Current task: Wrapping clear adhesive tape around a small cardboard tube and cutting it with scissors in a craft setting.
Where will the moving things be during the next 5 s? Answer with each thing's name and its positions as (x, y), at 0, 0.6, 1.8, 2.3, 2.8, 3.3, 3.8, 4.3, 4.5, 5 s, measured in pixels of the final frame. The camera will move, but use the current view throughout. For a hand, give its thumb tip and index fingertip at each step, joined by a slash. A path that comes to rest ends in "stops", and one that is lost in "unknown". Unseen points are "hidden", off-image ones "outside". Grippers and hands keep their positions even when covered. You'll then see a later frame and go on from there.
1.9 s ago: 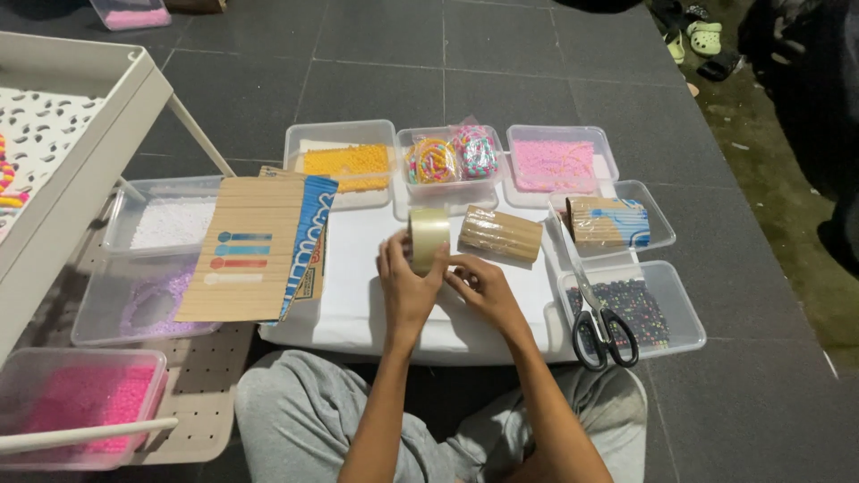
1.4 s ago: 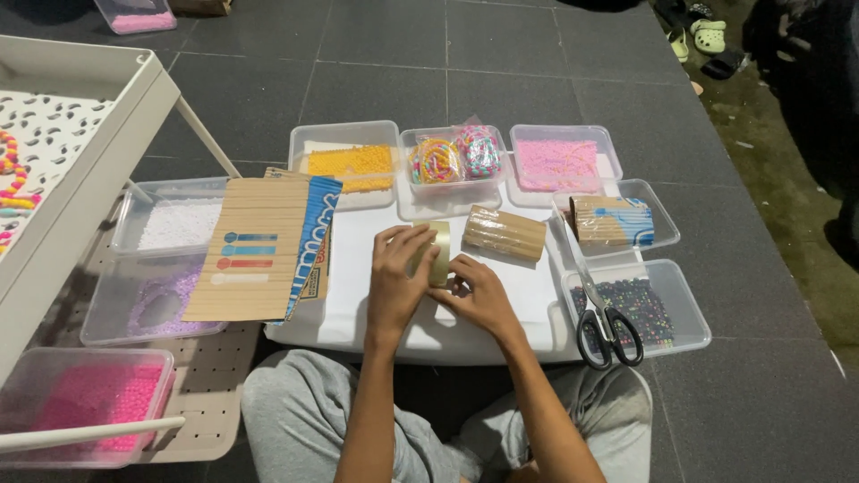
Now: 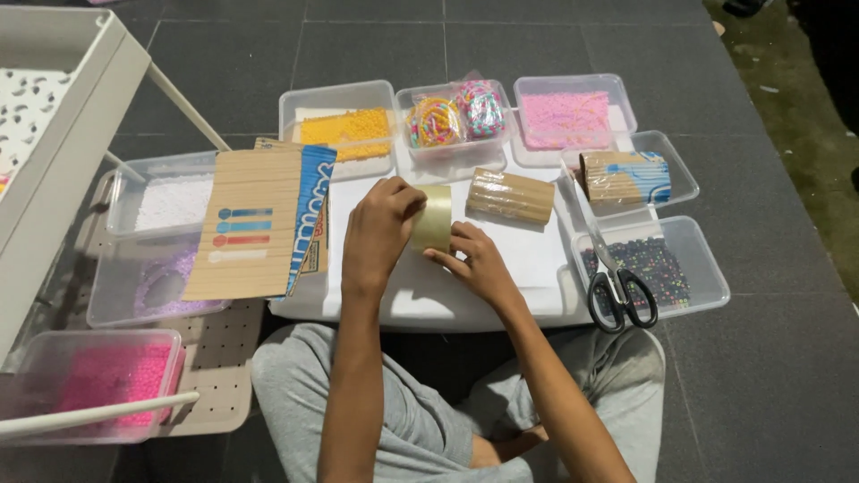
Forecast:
left hand: (422, 206)/(425, 205) (420, 202)/(416, 206) (425, 219)/(442, 227) (430, 225)/(446, 225) (421, 203)/(429, 207) (429, 225)/(446, 224) (427, 224)/(446, 221) (428, 218)/(441, 217) (427, 226)/(439, 213) (434, 224)/(445, 229)
right hand: (422, 255)/(448, 263) (422, 256)/(441, 261) (427, 246)/(447, 260) (427, 243)/(451, 258) (424, 255)/(446, 261) (435, 255)/(442, 244) (548, 297)/(549, 283) (596, 305)/(624, 273) (601, 308)/(633, 258) (615, 291)/(640, 246)

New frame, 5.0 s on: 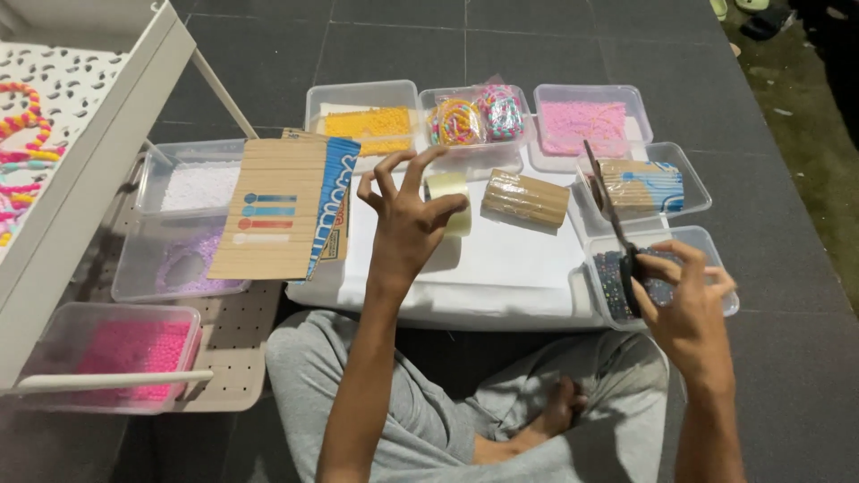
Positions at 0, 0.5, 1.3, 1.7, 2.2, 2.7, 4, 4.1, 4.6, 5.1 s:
roll of clear tape: (448, 204) (455, 215) (454, 211) (453, 197) (405, 195) stops
black-handled scissors: (624, 243) (571, 237) (535, 216) (547, 212) (645, 241) (636, 251) (634, 259) stops
left hand: (457, 212)/(468, 215) (455, 204)/(465, 194) (437, 172)/(432, 156) (460, 218)/(404, 150) (408, 221)/(416, 147) (452, 187)/(453, 174) (507, 216)/(496, 183) (510, 225)/(505, 190) (509, 229)/(506, 216) (508, 231)/(505, 223)
right hand: (628, 285)/(654, 240) (578, 305)/(577, 228) (552, 238)/(537, 206) (562, 237)/(551, 203) (633, 272)/(660, 246) (630, 294)/(654, 266) (528, 189)/(524, 184) (524, 186)/(521, 178) (514, 185)/(532, 159) (509, 195)/(509, 183)

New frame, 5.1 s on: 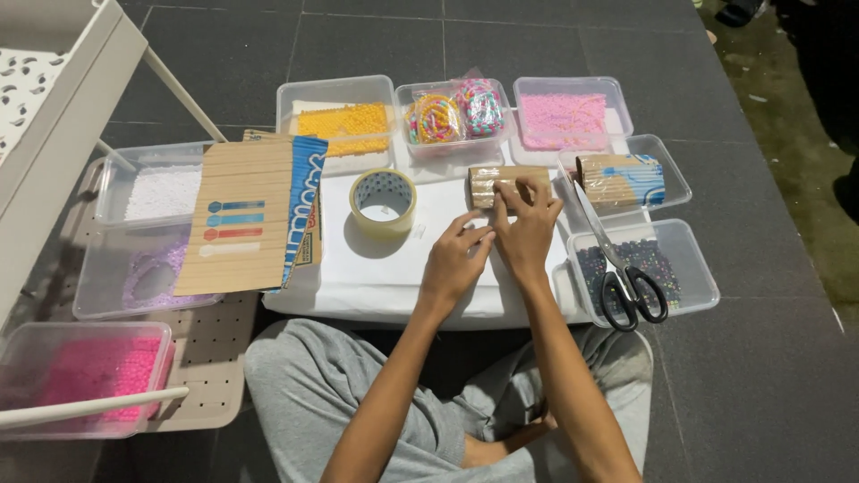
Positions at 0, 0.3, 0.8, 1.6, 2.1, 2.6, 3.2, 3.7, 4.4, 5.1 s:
roll of clear tape: (383, 204) (383, 204) (441, 200) (454, 212) (454, 214) (445, 215) (461, 210) (461, 219) (469, 216) (464, 210)
black-handled scissors: (616, 260) (616, 260) (616, 260) (616, 260) (616, 260) (616, 260) (616, 260) (616, 260) (625, 264) (574, 240)
left hand: (494, 237)/(491, 228) (437, 224)/(427, 197) (433, 207)/(424, 204) (454, 214)/(458, 206) (436, 210)/(454, 210) (435, 212)/(446, 213) (467, 213)/(470, 213) (463, 214)/(468, 212) (471, 201)/(471, 197) (469, 198)/(467, 196)
right hand: (495, 198)/(494, 187) (498, 198)/(505, 168) (435, 262)/(446, 224) (462, 252)/(458, 245) (455, 254)/(461, 251) (446, 250)/(454, 243) (451, 255)/(455, 242) (451, 263)/(477, 214) (620, 307)/(645, 275) (580, 309)/(590, 224)

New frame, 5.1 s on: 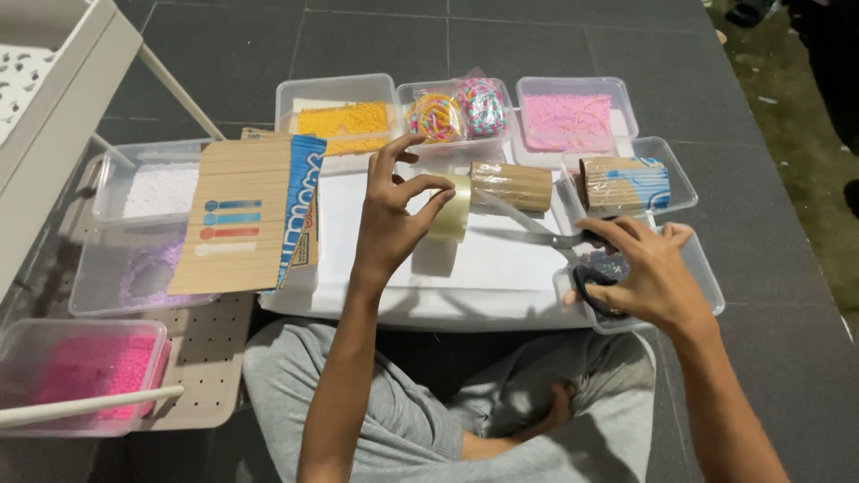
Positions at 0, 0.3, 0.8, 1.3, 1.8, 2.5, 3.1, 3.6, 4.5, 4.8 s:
roll of clear tape: (450, 208) (447, 208) (450, 204) (395, 184) (389, 200) stops
plain brown taped cardboard tube: (511, 186) (511, 186) (511, 186) (511, 186) (511, 186) (511, 186) (514, 184) (517, 214) (499, 244) (499, 245)
black-handled scissors: (562, 240) (532, 218) (534, 211) (616, 241) (612, 261) stops
left hand: (454, 196)/(452, 193) (455, 195)/(452, 193) (432, 174)/(405, 153) (417, 224)/(428, 151) (448, 200)/(449, 182) (498, 224)/(497, 205) (517, 200)/(505, 179) (495, 235)/(463, 190) (488, 239)/(454, 205) (488, 240)/(457, 205)
right hand: (567, 311)/(580, 224) (551, 266)/(549, 203) (556, 246)/(546, 198) (618, 278)/(636, 235) (614, 297)/(639, 270) (507, 212)/(509, 208) (545, 234)/(547, 229) (534, 245)/(537, 239) (490, 239)/(497, 234) (489, 239)/(495, 236)

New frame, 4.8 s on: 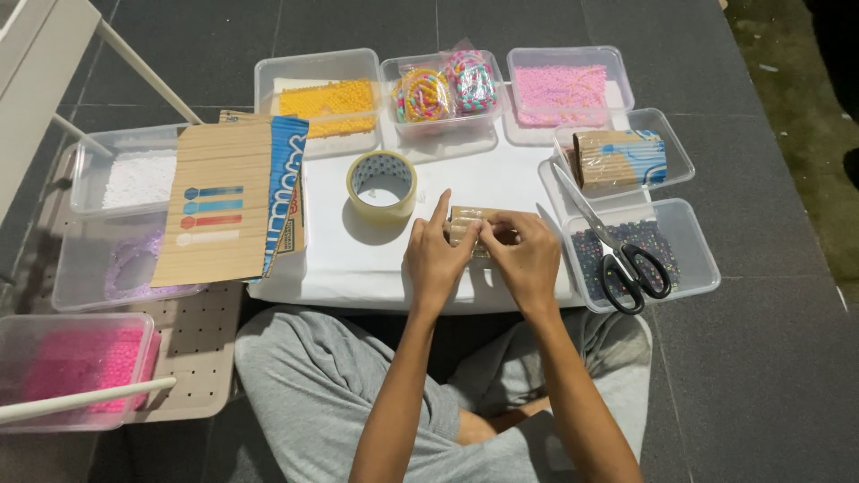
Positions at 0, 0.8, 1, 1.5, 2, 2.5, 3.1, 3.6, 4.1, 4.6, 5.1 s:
roll of clear tape: (383, 186) (383, 186) (383, 186) (382, 184) (421, 192) (432, 191) (429, 192) stops
plain brown taped cardboard tube: (493, 232) (487, 233) (489, 229) (487, 191) (496, 193) stops
left hand: (482, 227)/(449, 192) (476, 231)/(440, 204) (463, 229)/(432, 200) (410, 201)/(389, 198) (417, 188)/(380, 154) (429, 183)/(429, 181) (435, 198)/(433, 200) (423, 198)/(425, 189) (437, 200)/(433, 193) (439, 202)/(437, 198) (432, 189)/(430, 186)
right hand: (483, 226)/(489, 223) (479, 235)/(479, 217) (478, 230)/(478, 210) (475, 208)/(474, 197) (433, 227)/(436, 227) (432, 220)/(431, 214) (437, 216)/(442, 214) (430, 221)/(433, 226) (435, 227)/(441, 234) (436, 227)/(438, 230) (437, 223)/(438, 220)

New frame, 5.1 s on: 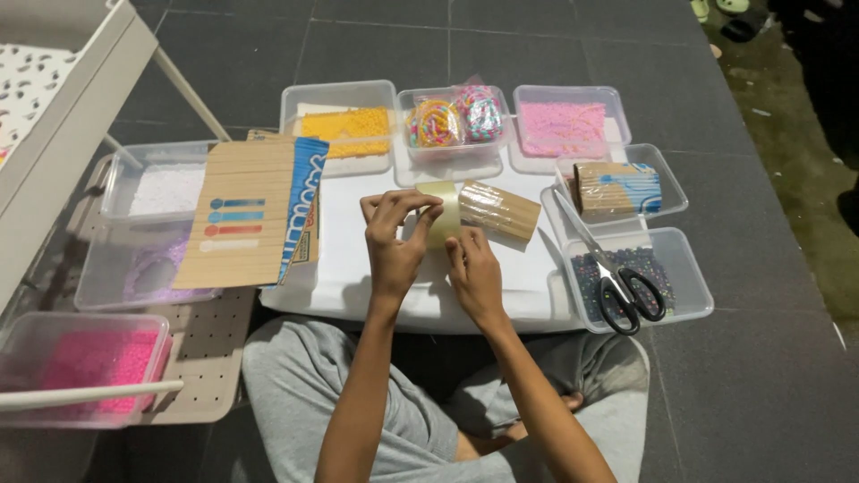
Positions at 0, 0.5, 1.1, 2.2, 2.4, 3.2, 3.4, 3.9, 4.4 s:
roll of clear tape: (438, 213) (439, 209) (440, 217) (439, 218) (434, 230) (387, 207) stops
black-handled scissors: (607, 266) (608, 267) (612, 261) (520, 229) (519, 227) (609, 249) (614, 264) stops
left hand: (444, 207)/(442, 204) (457, 209)/(447, 203) (451, 207)/(443, 204) (446, 196)/(441, 195) (426, 186)/(412, 161) (409, 238)/(411, 169) (441, 217)/(418, 171) (488, 230)/(489, 214) (488, 239)/(478, 199)
right hand: (447, 239)/(446, 238) (623, 301)/(637, 279) (629, 308)/(642, 251) (539, 257)/(527, 211) (540, 254)/(527, 212) (613, 291)/(633, 255) (609, 299)/(633, 266) (619, 304)/(634, 268) (510, 261)/(519, 238)

